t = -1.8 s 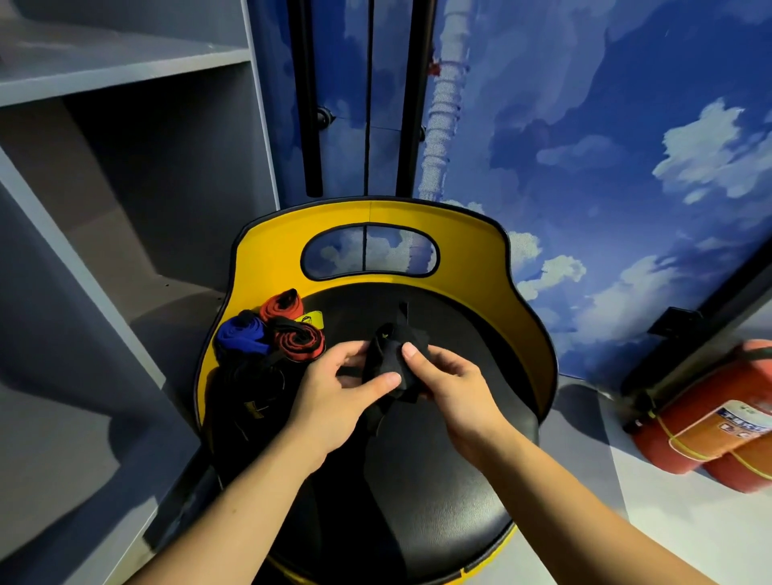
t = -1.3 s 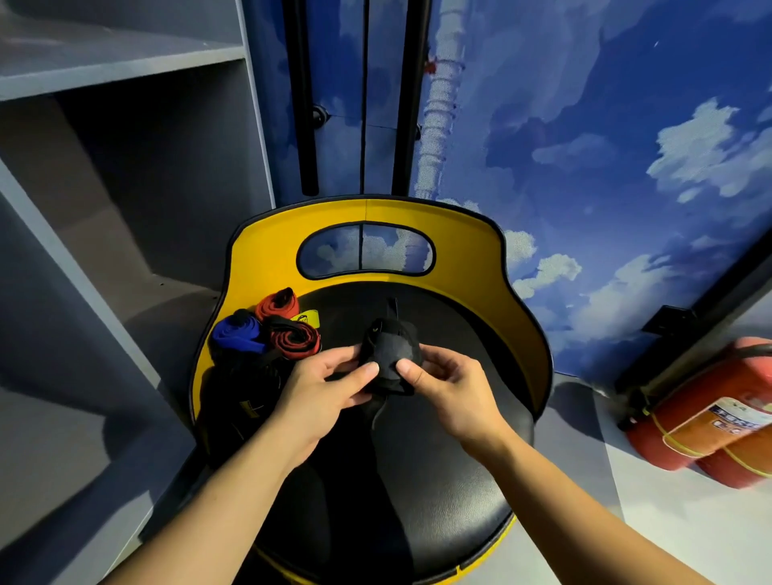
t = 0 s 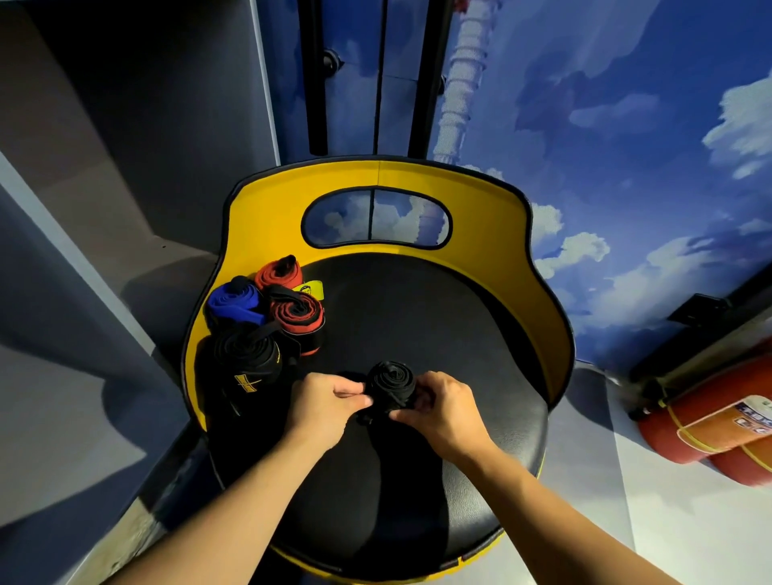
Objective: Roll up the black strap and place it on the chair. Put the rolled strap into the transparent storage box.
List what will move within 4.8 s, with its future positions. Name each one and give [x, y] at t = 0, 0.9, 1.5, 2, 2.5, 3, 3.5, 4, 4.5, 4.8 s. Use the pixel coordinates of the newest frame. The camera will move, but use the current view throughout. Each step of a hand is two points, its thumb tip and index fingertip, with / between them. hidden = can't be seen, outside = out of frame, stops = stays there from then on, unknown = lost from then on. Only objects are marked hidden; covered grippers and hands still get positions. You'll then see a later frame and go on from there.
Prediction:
small black rolled strap: [391, 386] [349, 328] stops
left hand: [372, 401]/[363, 385] [342, 362]/[331, 334] [335, 350]/[339, 332] [342, 329]/[350, 320] [285, 308]/[276, 248] unknown
right hand: [392, 418]/[409, 398] [356, 351]/[363, 328] [357, 349]/[367, 321] [390, 329]/[385, 321] [399, 332]/[411, 276] unknown

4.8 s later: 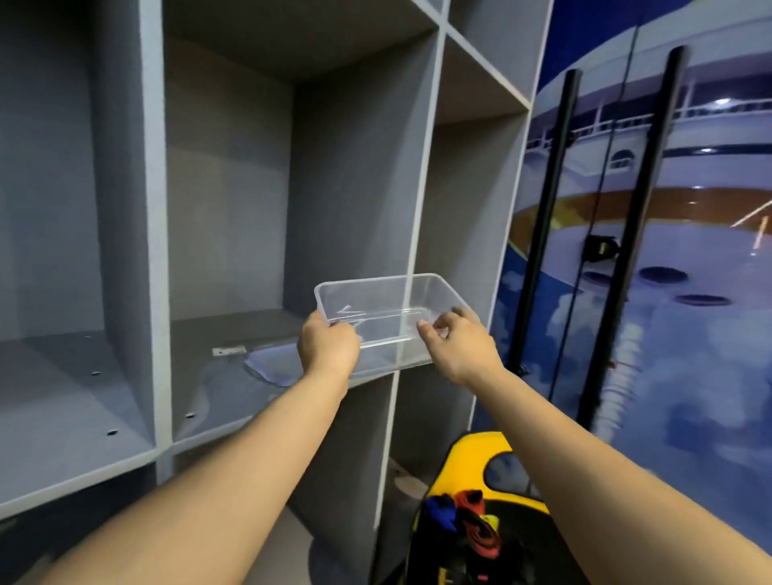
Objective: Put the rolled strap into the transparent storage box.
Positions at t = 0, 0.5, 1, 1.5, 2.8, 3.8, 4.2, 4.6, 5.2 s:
large black rolled strap with yellow logo: [448, 560] [448, 560] [448, 560] [448, 560] [445, 556] [459, 550] [533, 562] outside outside
transparent storage box: [388, 321] [571, 436] outside outside outside stops
left hand: [335, 334]/[341, 312] [499, 421]/[509, 403] [526, 536]/[522, 560] outside [438, 555]/[425, 542] [450, 524]/[450, 530] [505, 545]/[511, 534] outside outside/[495, 576]
right hand: [422, 318]/[432, 327] [643, 449]/[654, 434] outside outside [455, 577]/[466, 558] [442, 573]/[475, 538] [518, 583]/[543, 547] outside outside

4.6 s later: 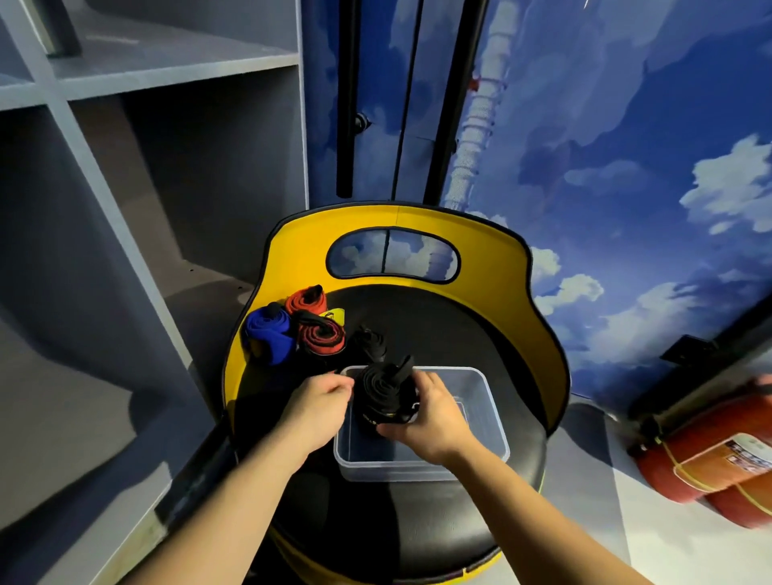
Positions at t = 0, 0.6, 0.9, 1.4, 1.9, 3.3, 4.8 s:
large black rolled strap with yellow logo: [385, 394] [368, 398] [368, 396] [368, 391] [369, 393] [360, 389] [366, 395]
left hand: [349, 386]/[364, 382] [346, 402]/[335, 368] [365, 417]/[343, 367] [367, 407]/[345, 365] [368, 408]/[357, 365] [371, 403]/[352, 363] [276, 347]/[270, 323]
right hand: [379, 427]/[396, 373] [361, 434]/[384, 385] [370, 435]/[384, 380] [378, 424]/[385, 376] [414, 405]/[397, 390] [369, 370]/[361, 347] [371, 393]/[369, 359]

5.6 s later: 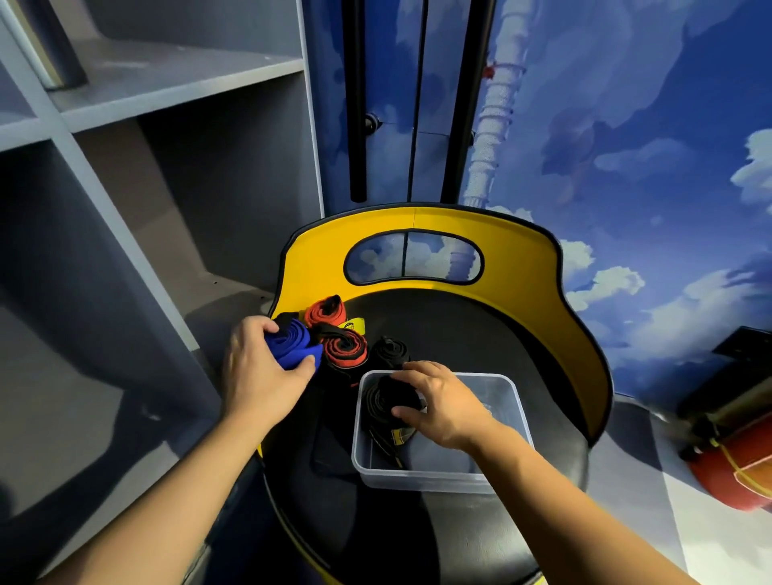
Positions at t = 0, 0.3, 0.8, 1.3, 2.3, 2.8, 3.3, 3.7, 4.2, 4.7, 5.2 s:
large black rolled strap with yellow logo: [391, 408] [397, 413] [405, 411] [415, 408] [396, 413] [396, 410] [396, 411] [389, 414] stops
blue rolled strap: [292, 344] [356, 370] [433, 394] [463, 389] [451, 395] stops
left hand: [309, 360]/[278, 331] [376, 388]/[344, 341] [452, 429]/[416, 347] [450, 414]/[430, 355] [405, 429]/[394, 390] [401, 426]/[388, 396] [402, 418]/[387, 397] [366, 388]/[362, 379] [330, 369]/[313, 349] [318, 354]/[318, 351] [312, 332]/[321, 333]
right hand: [394, 409]/[394, 371] [401, 408]/[413, 379] [433, 443]/[443, 368] [451, 427]/[464, 367] [447, 424]/[460, 377] [454, 425]/[461, 384] [458, 417]/[470, 382] [462, 387]/[465, 371] [355, 376]/[362, 342] [340, 369]/[360, 325] [332, 360]/[354, 319]

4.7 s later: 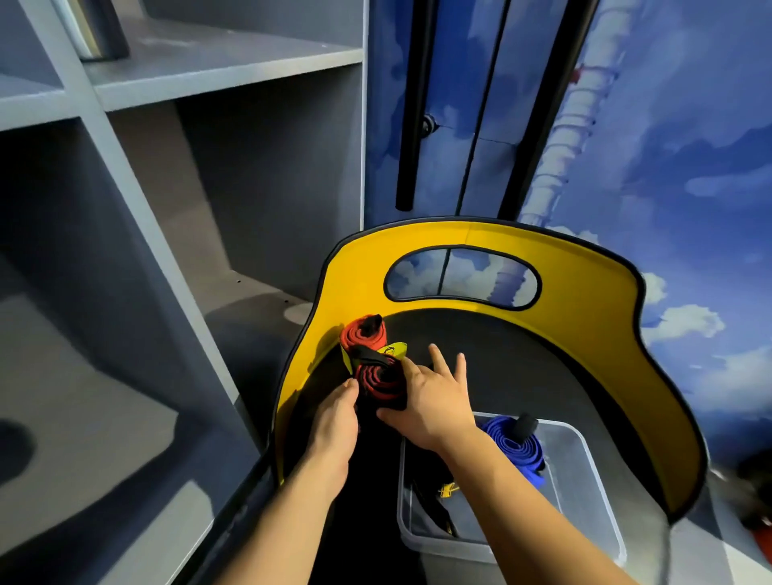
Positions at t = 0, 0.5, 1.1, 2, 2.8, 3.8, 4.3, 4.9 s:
red and black rolled strap: [381, 380] [386, 374] [503, 390] [598, 485] [570, 490] [556, 513] [555, 515] [553, 507]
left hand: [356, 383]/[354, 377] [355, 361]/[368, 365] [454, 404]/[469, 367] [517, 483]/[517, 435] [501, 463]/[507, 414] [495, 468]/[509, 419] [501, 473]/[508, 420] [497, 466]/[508, 411]
right hand: [379, 403]/[402, 352] [376, 396]/[400, 347] [498, 439]/[521, 370] [618, 531]/[599, 444] [577, 522]/[559, 435] [576, 536]/[555, 484] [543, 521]/[551, 483] [540, 519]/[546, 480]

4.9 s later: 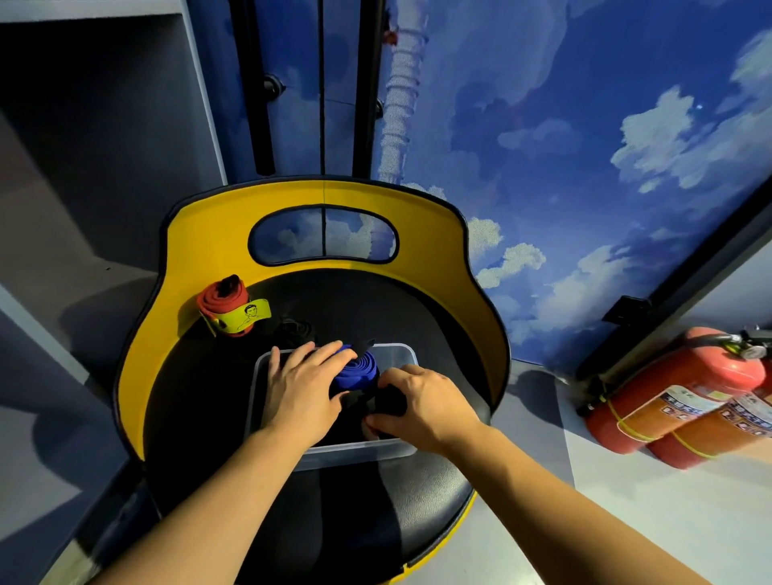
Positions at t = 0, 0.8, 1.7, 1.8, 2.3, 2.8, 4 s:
blue rolled strap: [355, 370] [332, 373] stops
red rolled strap with yellow label: [227, 306] [227, 306] [232, 303] [231, 302] [254, 274] [315, 370] [330, 398]
left hand: [346, 390]/[352, 342] [256, 385]/[248, 349] [211, 298]/[224, 292] [206, 298]/[220, 289] [195, 301]/[205, 247] [281, 388]/[280, 348] [296, 413]/[291, 354]
right hand: [368, 420]/[380, 391] [319, 387]/[323, 344] [233, 328]/[245, 295] [224, 321]/[241, 293] [228, 312]/[265, 235] [277, 413]/[323, 326] [315, 426]/[323, 362]

